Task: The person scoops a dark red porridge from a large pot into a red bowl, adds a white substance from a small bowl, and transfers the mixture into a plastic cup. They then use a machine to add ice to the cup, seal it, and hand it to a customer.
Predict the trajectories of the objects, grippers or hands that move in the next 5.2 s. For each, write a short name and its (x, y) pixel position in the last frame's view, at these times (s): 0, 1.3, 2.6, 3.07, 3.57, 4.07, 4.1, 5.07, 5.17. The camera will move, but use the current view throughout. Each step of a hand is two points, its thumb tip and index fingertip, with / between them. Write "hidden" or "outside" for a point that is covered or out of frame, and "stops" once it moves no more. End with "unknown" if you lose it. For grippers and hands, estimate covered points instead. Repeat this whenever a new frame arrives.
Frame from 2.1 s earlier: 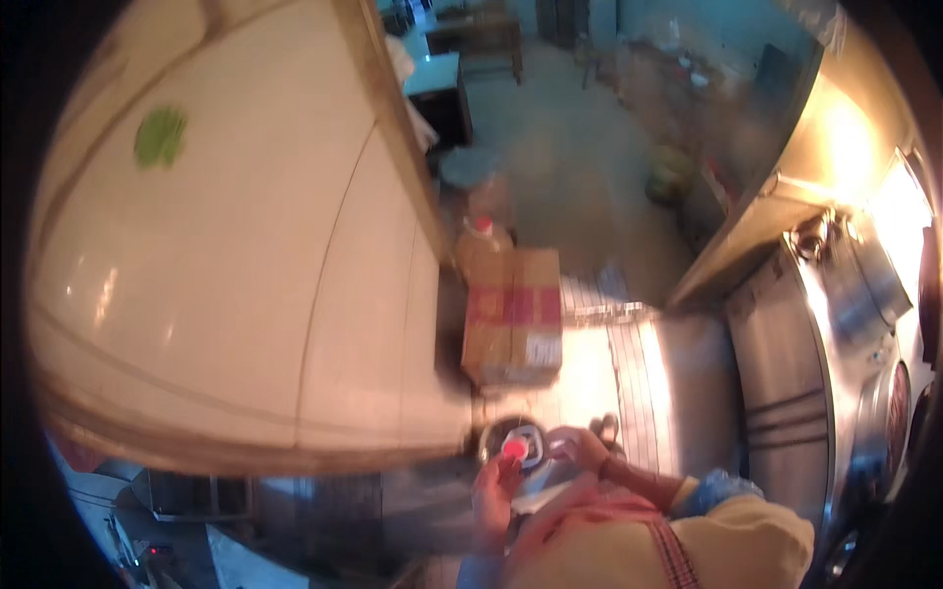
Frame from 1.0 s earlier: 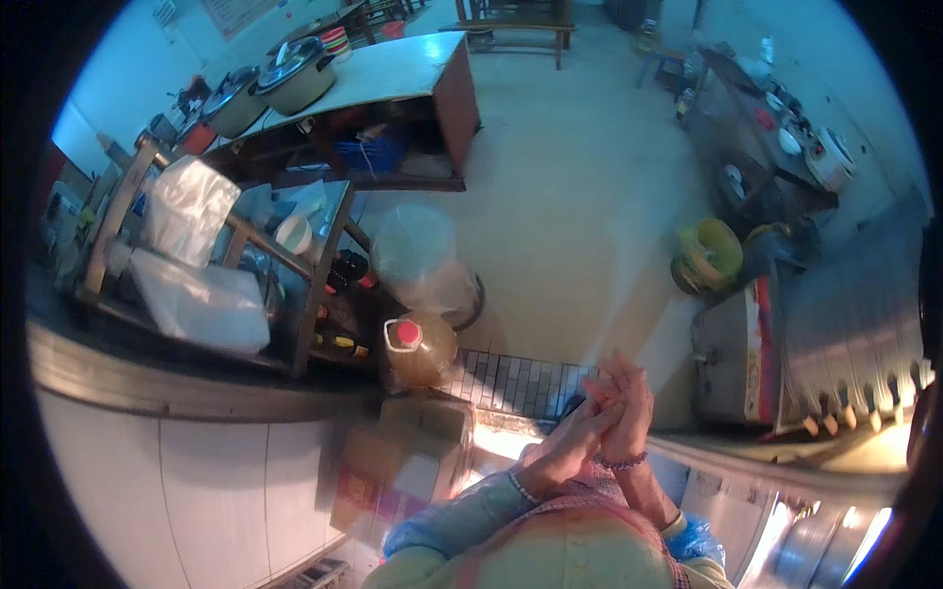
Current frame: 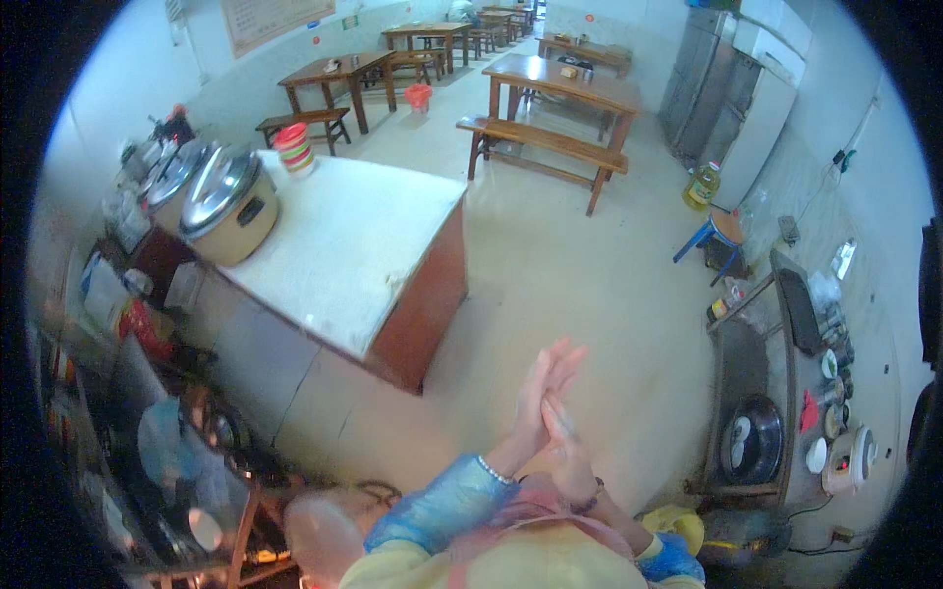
red plastic bowl: (290, 137) (290, 137) (290, 137) (290, 137) (290, 137) (317, 176) (314, 178) (282, 121) (274, 130)
left hand: (543, 356)/(568, 343) (474, 100)/(474, 104) (353, 94)/(344, 90) (279, 133)/(272, 142) (247, 157)/(242, 161) (326, 164)/(342, 181) (326, 164)/(340, 181) (284, 114)/(286, 128) (278, 120)/(280, 136)
right hand: (546, 440)/(543, 402) (482, 93)/(476, 95) (344, 92)/(338, 103) (297, 106)/(293, 111) (277, 131)/(276, 136) (206, 125)/(200, 128) (200, 126)/(193, 129) (160, 158)/(155, 161) (159, 159)/(154, 161)

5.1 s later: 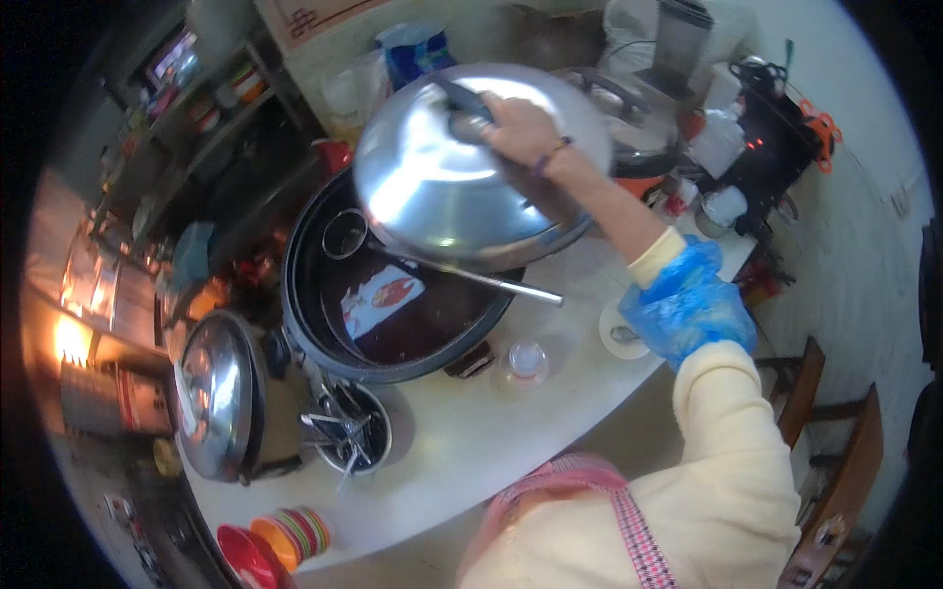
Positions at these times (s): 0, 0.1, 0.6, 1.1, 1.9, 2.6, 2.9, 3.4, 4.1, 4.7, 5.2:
red plastic bowl: (250, 558) (259, 541) (321, 485) (343, 477) (379, 463) (375, 441) (372, 443) (350, 420) (325, 349) (329, 338) (322, 343)
large steel pot lid with black handle: (480, 165) (518, 157) (548, 162) (518, 179) stops
long steel ladle: (435, 267) (435, 267) (435, 267) (429, 252) (464, 324) (480, 345) (477, 335) (473, 303) (522, 298) (465, 346) (419, 370)
left hand: (239, 566)/(235, 548) (246, 554)/(245, 536) (285, 503)/(296, 479) unknown
right hand: (493, 125)/(497, 105) (519, 118)/(528, 99) (562, 124)/(572, 94) (557, 244)/(548, 239) (508, 383)/(506, 374) (535, 415)/(531, 409) (537, 413)/(533, 408) (517, 380)/(512, 370) (737, 341)/(714, 334) (767, 474)/(739, 453) (632, 585)/(632, 569)

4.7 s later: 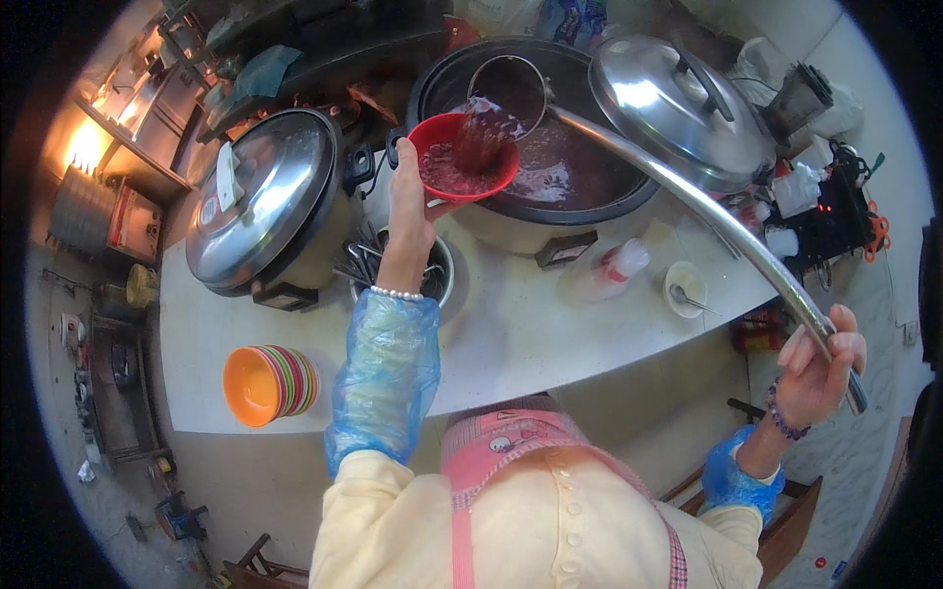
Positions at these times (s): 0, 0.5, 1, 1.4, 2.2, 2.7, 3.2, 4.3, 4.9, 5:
red plastic bowl: (461, 158) (448, 161) (447, 161) (448, 162) (456, 162) (454, 169) (411, 240) (358, 402) (349, 410) (352, 412)
large steel pot lid with black handle: (682, 110) (682, 110) (682, 110) (682, 110) (682, 110) (682, 110) (682, 110) (531, 132) (546, 123) (546, 123)
long steel ladle: (678, 184) (641, 184) (633, 189) (646, 196) (671, 190) (639, 163) (669, 203) stops
left hand: (400, 140)/(434, 140) (384, 150)/(421, 149) (381, 152)/(420, 149) (383, 152)/(422, 149) (392, 151)/(429, 150) (388, 161)/(427, 153) (340, 250)/(368, 230) (300, 440)/(315, 405) stops
right hand: (847, 363)/(832, 341) (776, 434)/(787, 407) (712, 299)/(710, 279) (753, 284)/(743, 265) (811, 393)/(823, 366) (771, 245)/(760, 226) (739, 160)/(746, 135) (582, 79)/(569, 51) (442, 265)/(436, 262) (441, 267)/(437, 265)

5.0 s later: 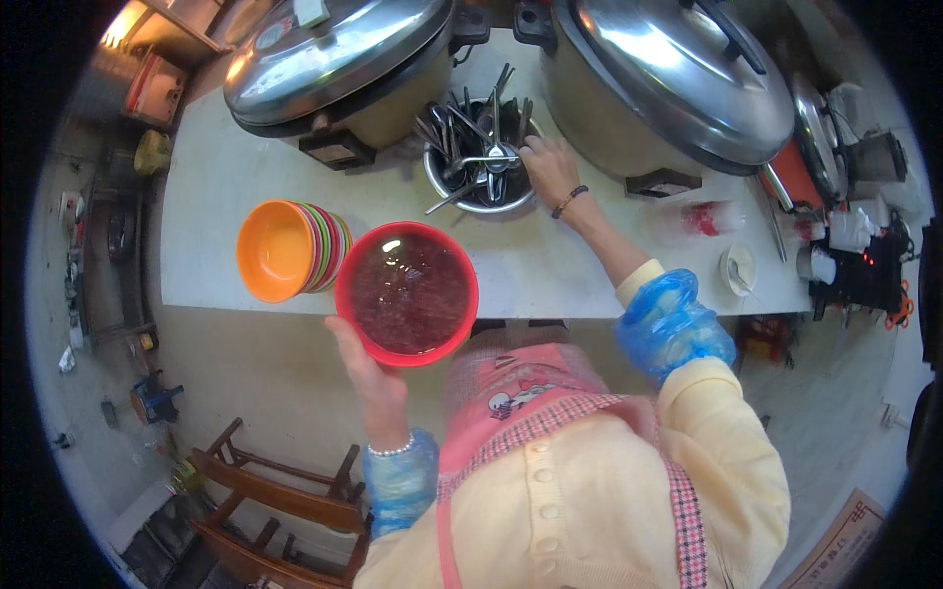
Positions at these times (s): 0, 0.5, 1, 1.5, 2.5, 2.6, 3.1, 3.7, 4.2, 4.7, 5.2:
red plastic bowl: (407, 294) (461, 267) (611, 262) (673, 287) (693, 269) (696, 265) (709, 268) (718, 319) (715, 313) (714, 299) (696, 286)
metal spoon: (526, 122) (585, 200) (743, 295) (739, 275) (741, 268) (752, 273) (769, 324) (754, 377) (761, 360) (770, 329) (735, 280)
left hand: (326, 320)/(352, 282) (387, 265)/(416, 237) (585, 219)/(597, 217) (667, 245)/(668, 247) (705, 229)/(697, 232) (709, 227)/(700, 231) (724, 234)/(715, 244) (737, 281)/(731, 288) (725, 269)/(717, 280) (718, 254)/(713, 266) (699, 243)/(690, 251)
right hand: (532, 158)/(527, 155) (621, 242)/(618, 242) (739, 320)/(734, 322) (743, 281)/(740, 274) (745, 286)/(742, 276) (753, 292)/(751, 280) (765, 346)/(765, 332) (748, 400)/(749, 387) (755, 397)/(756, 383) (758, 364)/(762, 352) (734, 296)/(733, 286)

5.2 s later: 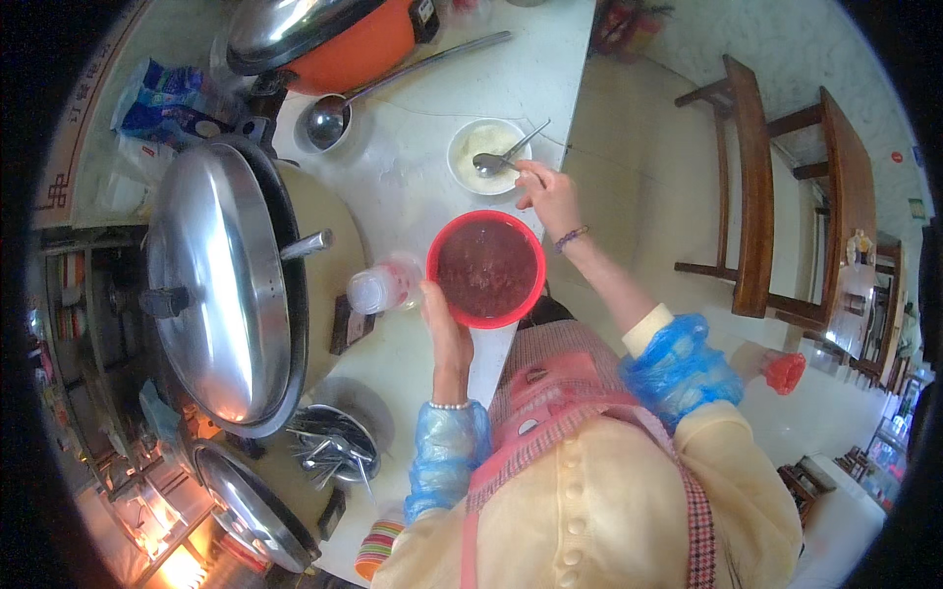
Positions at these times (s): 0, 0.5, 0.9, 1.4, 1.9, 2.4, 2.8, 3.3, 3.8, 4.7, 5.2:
red plastic bowl: (486, 269) (484, 259) (484, 270) (482, 267) (484, 267) (519, 253) (611, 283) (691, 343) (717, 389) (710, 443) (692, 467)
metal spoon: (505, 163) (515, 156) (509, 176) (518, 170) (513, 168) (586, 229) (685, 290) (708, 412) (697, 428) (682, 447) (667, 465)
left hand: (423, 278)/(444, 257) (421, 271)/(445, 249) (420, 280)/(446, 257) (418, 279)/(444, 256) (421, 278)/(444, 254) (455, 255)/(481, 234) (559, 267)/(582, 250) (684, 318)/(690, 307) (740, 368)/(730, 371) (750, 427)/(731, 434) (736, 456)/(712, 460)
right hand: (526, 175)/(514, 165) (553, 163)/(541, 157) (533, 184)/(525, 176) (548, 174)/(539, 167) (549, 170)/(537, 165) (646, 250)/(626, 233) (706, 337)/(699, 313) (686, 443)/(700, 432) (662, 444)/(683, 434) (642, 496)/(661, 504) (593, 514)/(598, 512)

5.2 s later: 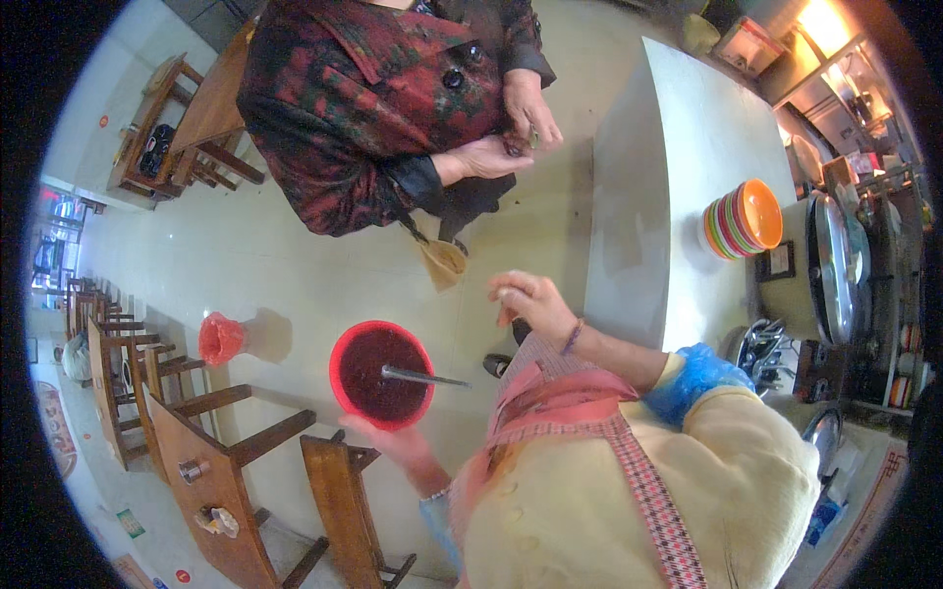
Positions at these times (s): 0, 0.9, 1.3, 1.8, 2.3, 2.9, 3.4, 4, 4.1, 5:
red plastic bowl: (382, 375) (386, 379) (406, 362) (409, 358) (420, 356) (555, 304) (618, 388) (633, 414) (633, 415) (649, 430)
metal spoon: (421, 377) (424, 380) (451, 366) (455, 362) (461, 369) (561, 344) (603, 419) (618, 437) (618, 437) (635, 451)
left hand: (338, 424)/(350, 379) (340, 427)/(350, 382) (358, 408)/(370, 368) (360, 405)/(375, 362) (374, 393)/(383, 358) (500, 267)/(528, 266) (611, 341)/(613, 354) (641, 387)/(631, 386) (642, 388)/(632, 386) (625, 394)/(625, 380)
right hand: (503, 292)/(490, 284) (549, 209)/(524, 213) (534, 231)/(509, 240) (519, 247)/(496, 259) (496, 305)/(480, 310) (589, 337)/(604, 303) (620, 421)/(637, 407) (628, 443)/(644, 431) (628, 443)/(644, 431) (698, 514)/(712, 520)

